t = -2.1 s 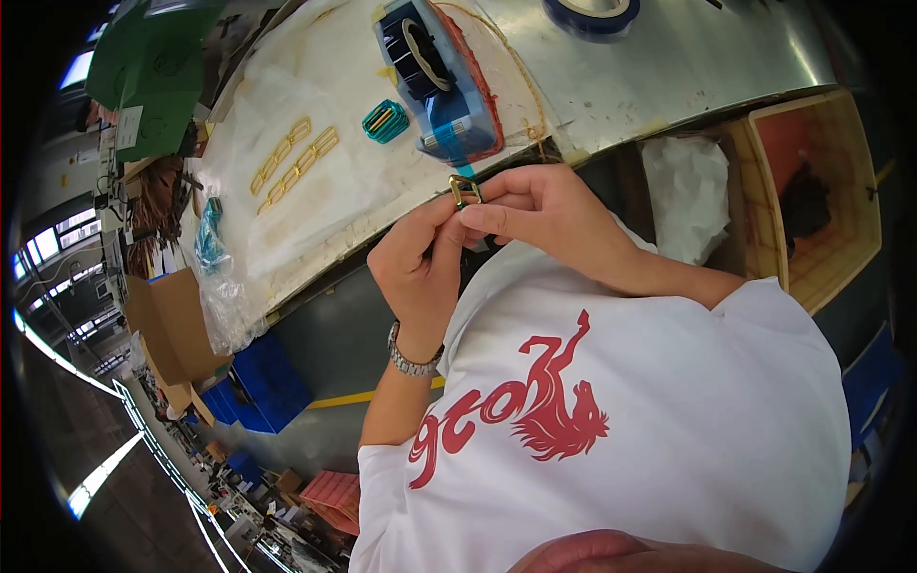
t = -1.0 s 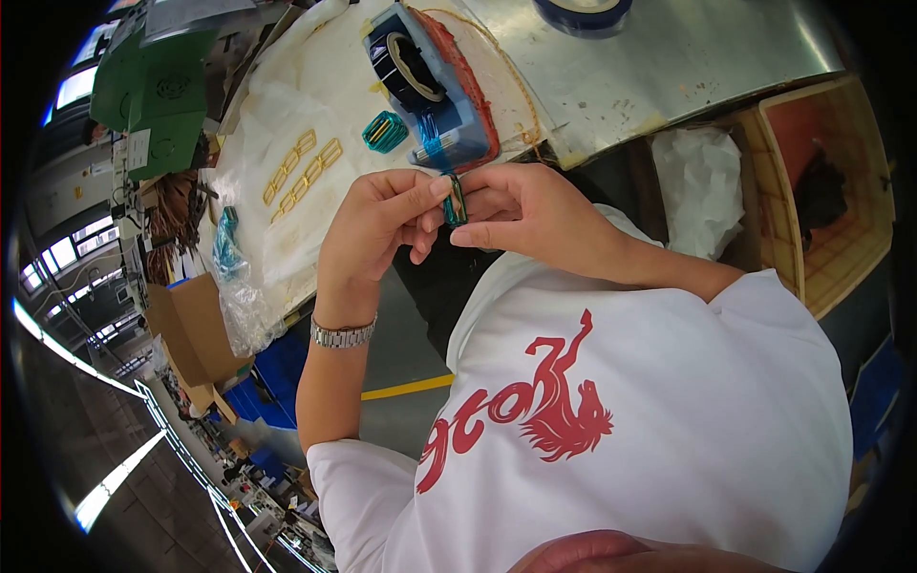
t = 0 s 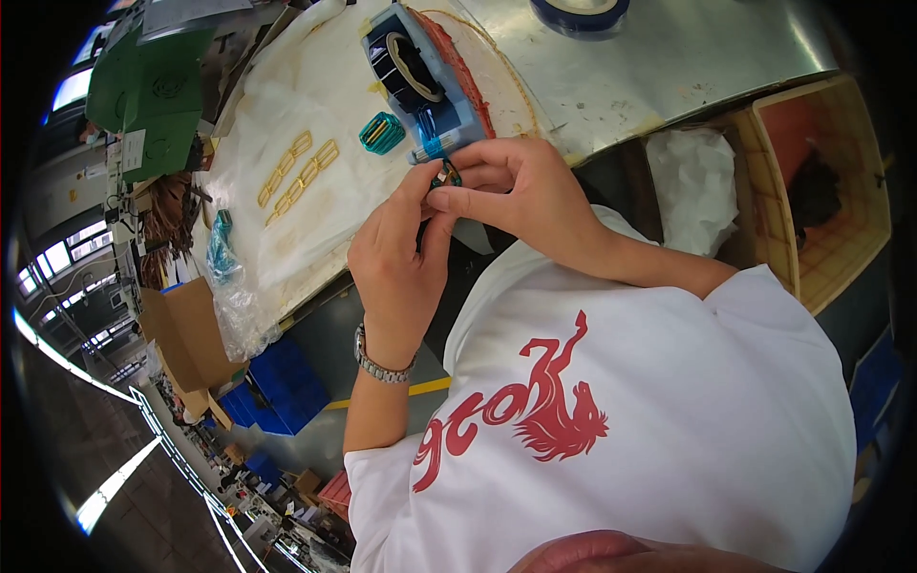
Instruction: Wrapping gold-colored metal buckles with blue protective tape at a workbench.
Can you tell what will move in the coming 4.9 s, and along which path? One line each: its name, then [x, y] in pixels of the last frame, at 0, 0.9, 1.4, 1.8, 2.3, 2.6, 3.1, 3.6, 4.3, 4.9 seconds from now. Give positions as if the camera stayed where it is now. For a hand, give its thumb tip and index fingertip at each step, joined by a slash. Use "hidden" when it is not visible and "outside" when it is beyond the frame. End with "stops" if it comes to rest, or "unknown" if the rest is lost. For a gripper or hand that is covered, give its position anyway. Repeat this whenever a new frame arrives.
gold metal buckle: [446, 178] [447, 246] [374, 128] stops
gold metal buckle: hidden hidden hidden hidden [324, 201] [324, 201] [326, 191] [322, 169] [455, 211] [466, 196]
blue protective tape strip: [433, 145] [436, 126] [436, 126] [436, 126] [436, 126] [436, 126] [436, 126] [434, 122] [464, 185] [447, 157]
left hand: [444, 203]/[430, 162] [449, 257]/[433, 224] [386, 138]/[367, 123] [392, 135]/[372, 119] [328, 228]/[324, 220] [345, 236]/[342, 231] [323, 202]/[318, 200] [299, 180]/[311, 174] [442, 211]/[450, 214] [459, 197]/[462, 205]
right hand: [437, 199]/[446, 187] [459, 227]/[452, 225] [488, 234]/[480, 228] [492, 247]/[485, 241] [476, 271]/[458, 258] [390, 258]/[343, 239] [452, 272]/[434, 259] [438, 127]/[445, 121] [488, 207]/[468, 205] [476, 230]/[466, 210]

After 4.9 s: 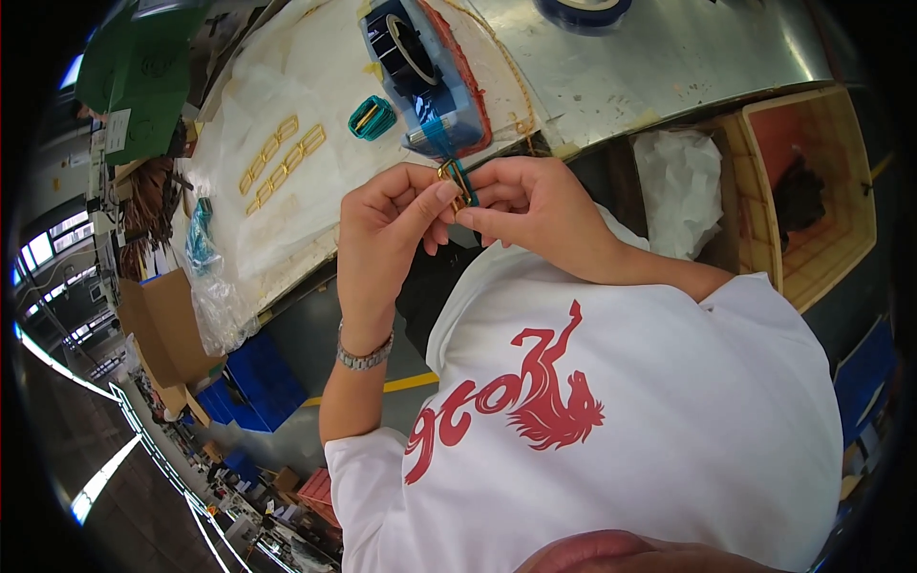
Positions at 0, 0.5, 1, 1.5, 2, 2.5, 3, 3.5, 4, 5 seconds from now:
gold metal buckle: [457, 185] [461, 183] [454, 190] [445, 189] [439, 175] [438, 167] [457, 197] [453, 175] [441, 177] [447, 168]
left hand: [450, 185]/[452, 193] [459, 195]/[463, 179] [441, 195]/[464, 180] [425, 190]/[450, 184] [414, 160]/[447, 171] [442, 214]/[421, 191] [455, 215]/[451, 209] [441, 167]/[449, 178] [419, 153]/[425, 182] [452, 205]/[439, 160]
right hand: [467, 220]/[456, 200] [471, 215]/[463, 198] [480, 208]/[453, 201] [495, 260]/[461, 274] [444, 214]/[439, 171] [430, 198]/[435, 187] [461, 215]/[457, 230] [468, 203]/[450, 166] [445, 212]/[438, 171] [433, 195]/[436, 173]

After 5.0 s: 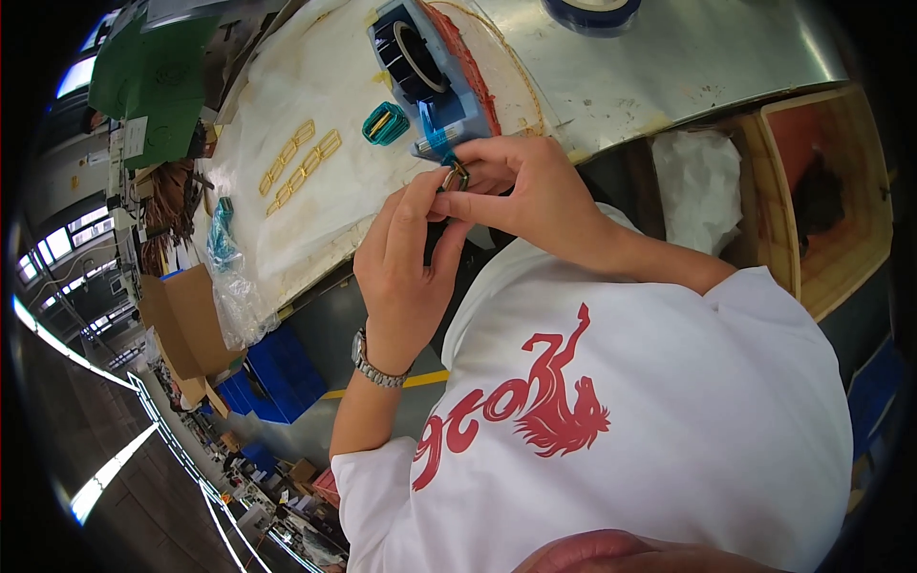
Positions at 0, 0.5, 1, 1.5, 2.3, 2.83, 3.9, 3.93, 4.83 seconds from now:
gold metal buckle: [454, 179] [466, 235] [425, 220] [373, 125] [385, 123] [380, 117] stops
gold metal buckle: hidden hidden hidden hidden hidden hidden [306, 202] [301, 208] [372, 165]
blue protective tape strip: [438, 143] [431, 125] [431, 125] [431, 125] [431, 125] [431, 125] [431, 125] [431, 125] [426, 116]
left hand: [461, 213]/[445, 171] [466, 243]/[456, 211] [434, 231]/[412, 203] [392, 135]/[371, 117] [405, 137]/[387, 109] [352, 140]/[337, 121] [308, 206]/[302, 206] [304, 207]/[299, 206] [348, 167]/[362, 162]
right hand: [441, 205]/[445, 182] [488, 209]/[483, 218] [459, 209]/[450, 200] [490, 227]/[482, 219] [500, 238]/[495, 227] [492, 249]/[482, 239] [435, 254]/[421, 247] [436, 257]/[422, 250] [433, 112]/[436, 116]

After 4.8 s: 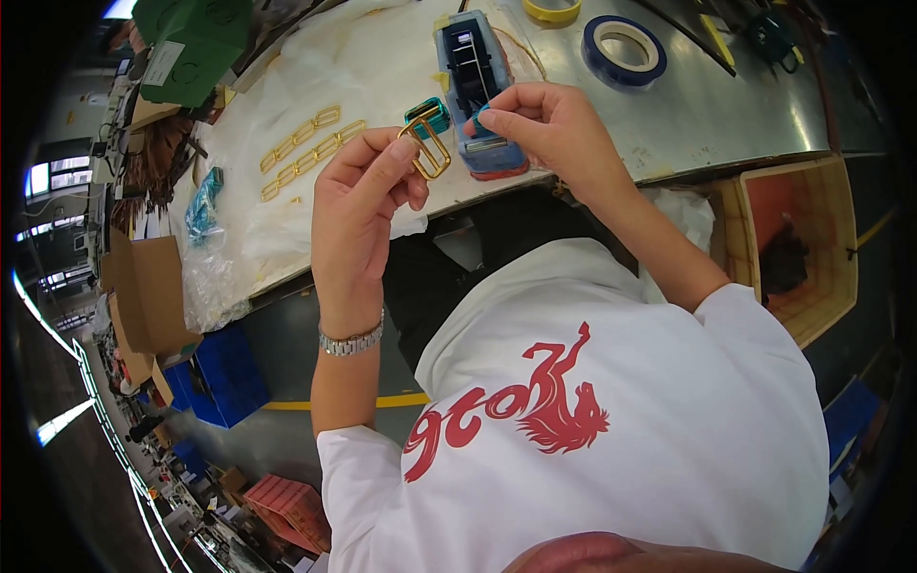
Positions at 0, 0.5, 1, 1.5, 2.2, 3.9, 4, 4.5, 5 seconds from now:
gold metal buckle: [424, 148] [495, 202] [501, 200] [498, 202] [504, 215] [499, 207] [498, 205] [491, 191] [484, 200]
blue protective tape strip: [484, 117] [503, 185] [494, 158] [493, 157] [493, 164] [492, 166] [492, 163] [485, 149] [485, 153]
left hand: [402, 141]/[413, 142] [482, 187]/[483, 196] [498, 182]/[493, 194] [496, 208]/[498, 189] [493, 217]/[509, 207] [492, 231]/[489, 214] [491, 228]/[488, 213] [482, 183]/[478, 200] [469, 185]/[464, 207]
right hand: [485, 118]/[481, 124] [518, 209]/[504, 204] [509, 225]/[498, 213] [504, 237]/[497, 215] [514, 242]/[506, 234] [501, 229]/[489, 220] [501, 228]/[489, 221] [505, 227]/[492, 204] [489, 233]/[485, 191]

